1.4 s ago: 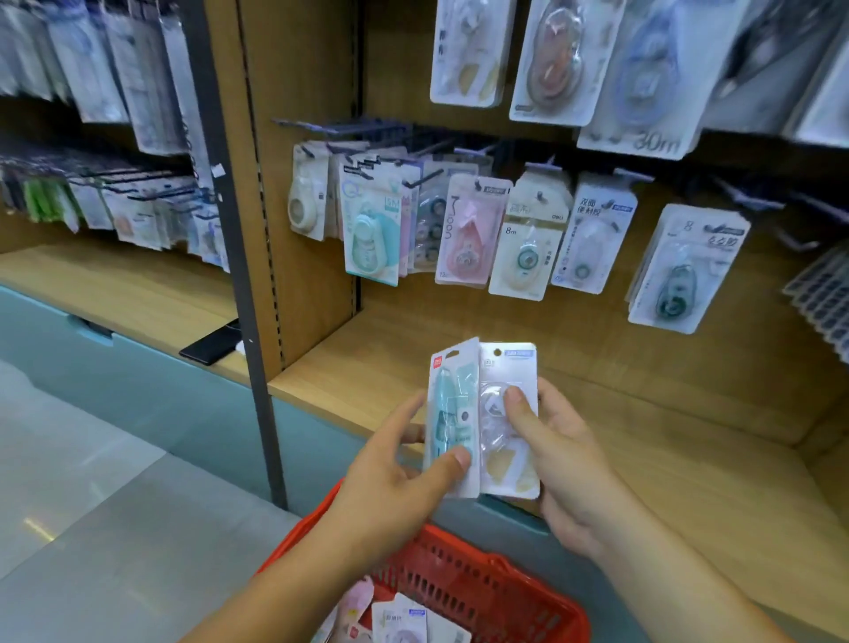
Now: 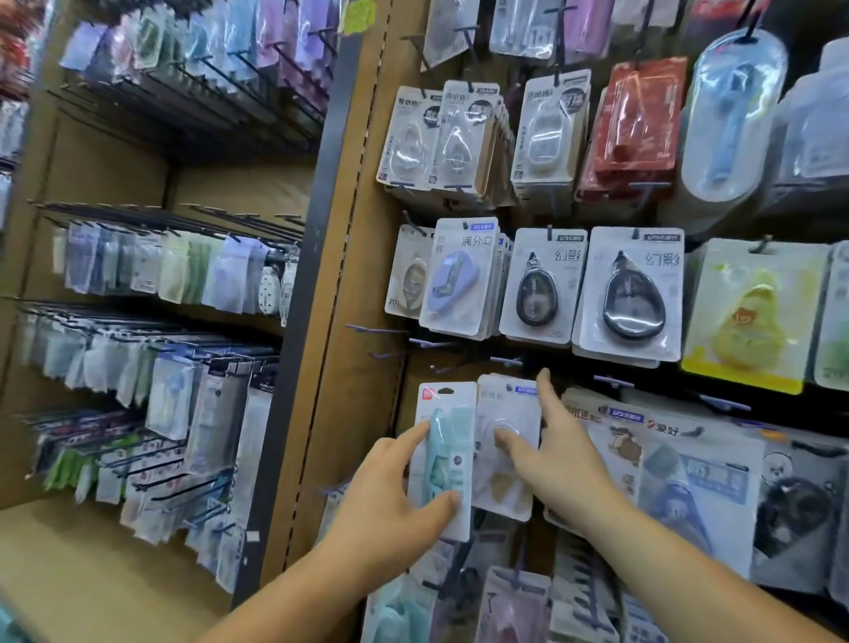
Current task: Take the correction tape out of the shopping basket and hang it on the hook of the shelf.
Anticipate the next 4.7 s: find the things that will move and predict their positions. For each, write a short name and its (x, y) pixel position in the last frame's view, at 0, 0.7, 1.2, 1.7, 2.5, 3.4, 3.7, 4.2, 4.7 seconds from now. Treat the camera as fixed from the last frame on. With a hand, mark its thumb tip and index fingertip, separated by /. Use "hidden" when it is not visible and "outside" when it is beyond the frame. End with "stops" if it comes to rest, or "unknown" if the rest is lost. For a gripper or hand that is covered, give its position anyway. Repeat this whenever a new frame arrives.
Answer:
teal correction tape pack: (443, 459) (430, 426) (435, 413) stops
white correction tape pack: (505, 444) (496, 439) (502, 436) (500, 421) stops
left hand: (455, 488)/(427, 412) (433, 449)/(413, 387) (438, 455)/(421, 392) outside outside unknown
right hand: (499, 430)/(545, 365) (491, 416)/(508, 375) (492, 454)/(496, 452) outside outside outside outside outside outside

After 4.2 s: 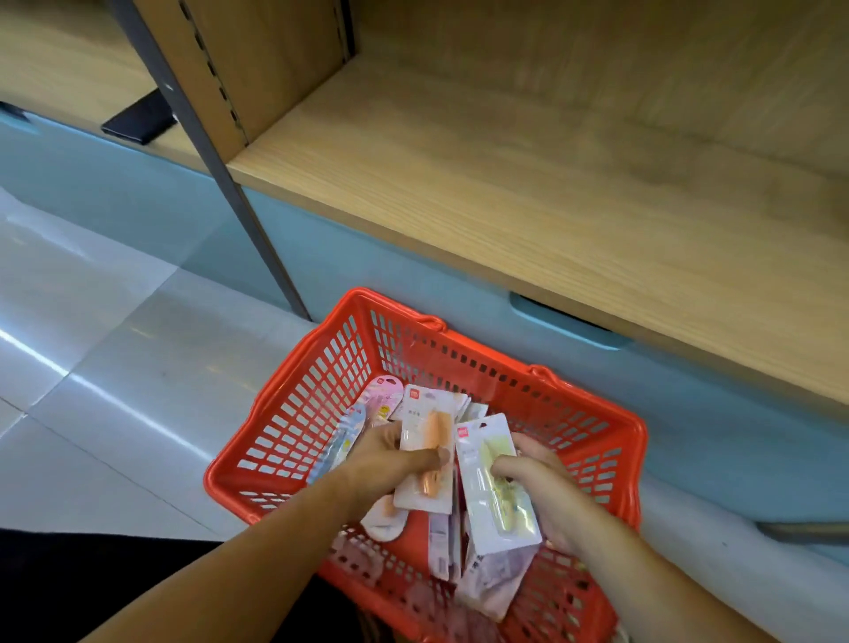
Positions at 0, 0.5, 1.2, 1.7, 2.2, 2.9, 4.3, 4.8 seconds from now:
orange correction tape pack: (428, 451) (498, 406) (554, 482) (539, 457) (550, 456) (632, 354) hidden hidden
yellow-green correction tape pack: (496, 483) (558, 387) hidden hidden hidden hidden hidden hidden
orange correction tape pack: hidden hidden (442, 519) (451, 514) (442, 496) (513, 364) hidden hidden
left hand: (445, 462)/(439, 448) (504, 409)/(511, 386) (485, 504)/(442, 480) (460, 511)/(441, 486) (456, 499)/(434, 457) (481, 368)/(476, 299) unknown
right hand: (494, 477)/(478, 451) (522, 371)/(510, 339) (538, 472)/(544, 420) (526, 443)/(537, 386) (537, 437)/(543, 388) (607, 301)/(630, 218) unknown

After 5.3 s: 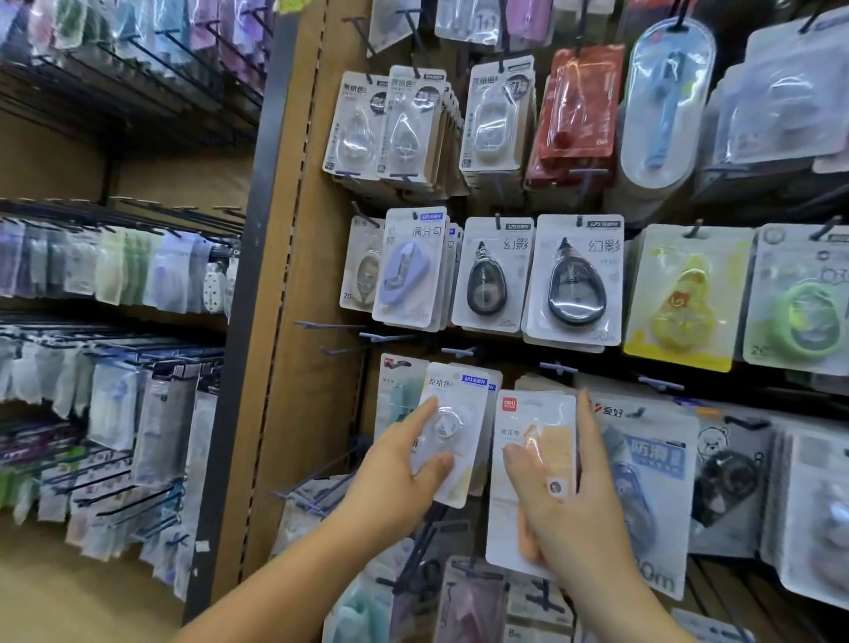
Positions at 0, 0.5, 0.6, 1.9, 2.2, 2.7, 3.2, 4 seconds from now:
orange correction tape pack: hidden hidden hidden (434, 459) (441, 443) (424, 444) (360, 420) (386, 419)
yellow-green correction tape pack: hidden hidden hidden (473, 407) (477, 397) (469, 409) (434, 435) (427, 432)
orange correction tape pack: (533, 480) (539, 486) (541, 485) (352, 421) (372, 416) (377, 402) hidden hidden
white correction tape pack: (448, 432) (465, 428) (466, 429) hidden hidden hidden (474, 393) (474, 393)
left hand: (450, 447)/(432, 387) (462, 445)/(454, 391) (456, 450)/(447, 393) (370, 456)/(337, 378) (377, 439)/(361, 377) (393, 461)/(389, 406) (370, 450)/(348, 376) (389, 450)/(374, 382)
right hand: (508, 446)/(584, 385) (516, 450)/(586, 385) (519, 449)/(590, 384) (442, 421)/(486, 375) (444, 412)/(485, 366) (425, 409)/(480, 366) (444, 416)/(453, 384) (427, 415)/(438, 391)

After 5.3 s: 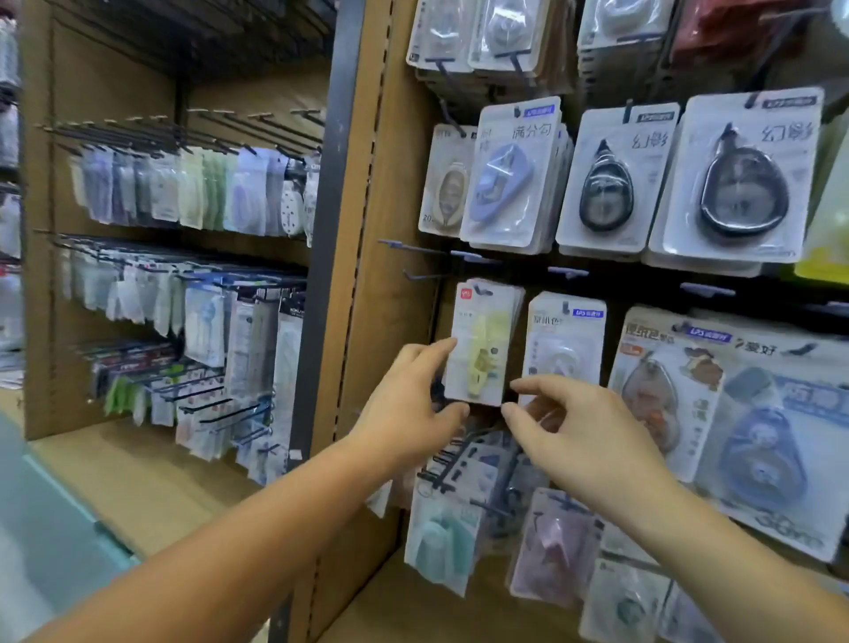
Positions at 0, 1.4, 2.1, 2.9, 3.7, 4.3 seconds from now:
left hand: (467, 402)/(457, 329) outside outside outside outside outside
right hand: (503, 401)/(506, 376) outside outside outside outside outside

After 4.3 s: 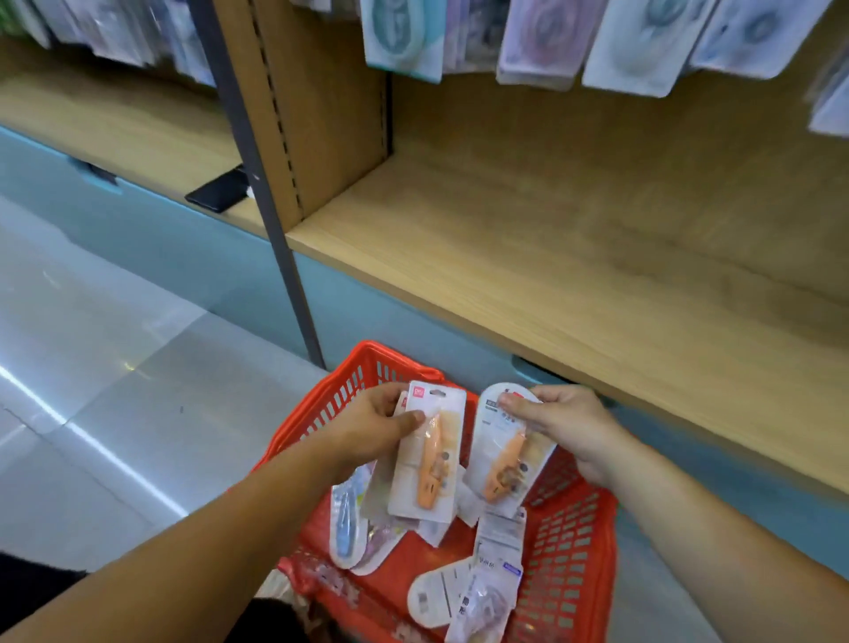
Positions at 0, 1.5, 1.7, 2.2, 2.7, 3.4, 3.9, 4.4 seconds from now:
orange correction tape pack: (428, 452) (464, 375) (452, 362) (507, 282) (536, 278) (682, 146) hidden outside
yellow-green correction tape pack: (385, 480) (410, 425) (404, 412) (462, 366) (463, 333) hidden hidden hidden
oval orange correction tape pack: (508, 451) (495, 379) (483, 350) (542, 292) (569, 265) (675, 57) hidden hidden
oval green correction tape pack: hidden hidden hidden hidden hidden (492, 381) outside outside
left hand: (416, 419)/(427, 405) (446, 384)/(443, 369) (437, 361)/(433, 350) (469, 352)/(477, 331) (485, 332)/(466, 290) (496, 303)/(444, 111) unknown
right hand: (493, 402)/(498, 409) (472, 378)/(480, 354) (459, 375)/(461, 353) (477, 352)/(511, 299) (505, 324)/(585, 240) (522, 282)/(686, 71) unknown

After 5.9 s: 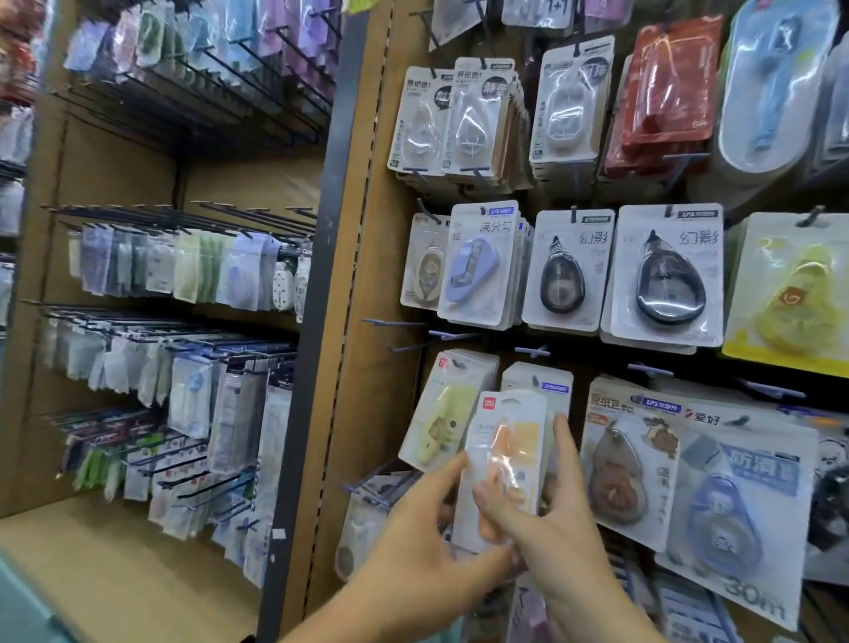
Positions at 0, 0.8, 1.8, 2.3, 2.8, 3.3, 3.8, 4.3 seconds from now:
orange correction tape pack: (501, 469) (452, 467) (456, 478) (442, 459) (429, 445) (440, 415) (445, 388) (445, 388)
oval orange correction tape pack: hidden hidden hidden (513, 426) (526, 432) (536, 408) (529, 408) (435, 441)
oval green correction tape pack: hidden (495, 472) (495, 472) (479, 482) (486, 487) (500, 470) (489, 471) (415, 437)
left hand: (518, 534)/(499, 451) (462, 501)/(455, 453) (467, 512)/(442, 431) (446, 483)/(442, 437) (422, 474)/(419, 408) (434, 439)/(438, 378) (459, 465)/(467, 422) (441, 476)/(439, 431)
right hand: (472, 496)/(551, 406) (482, 457)/(518, 408) (455, 465)/(522, 391) (482, 468)/(520, 393) (498, 460)/(536, 390) (511, 451)/(549, 380) (498, 449)/(534, 375) (431, 419)/(428, 381)

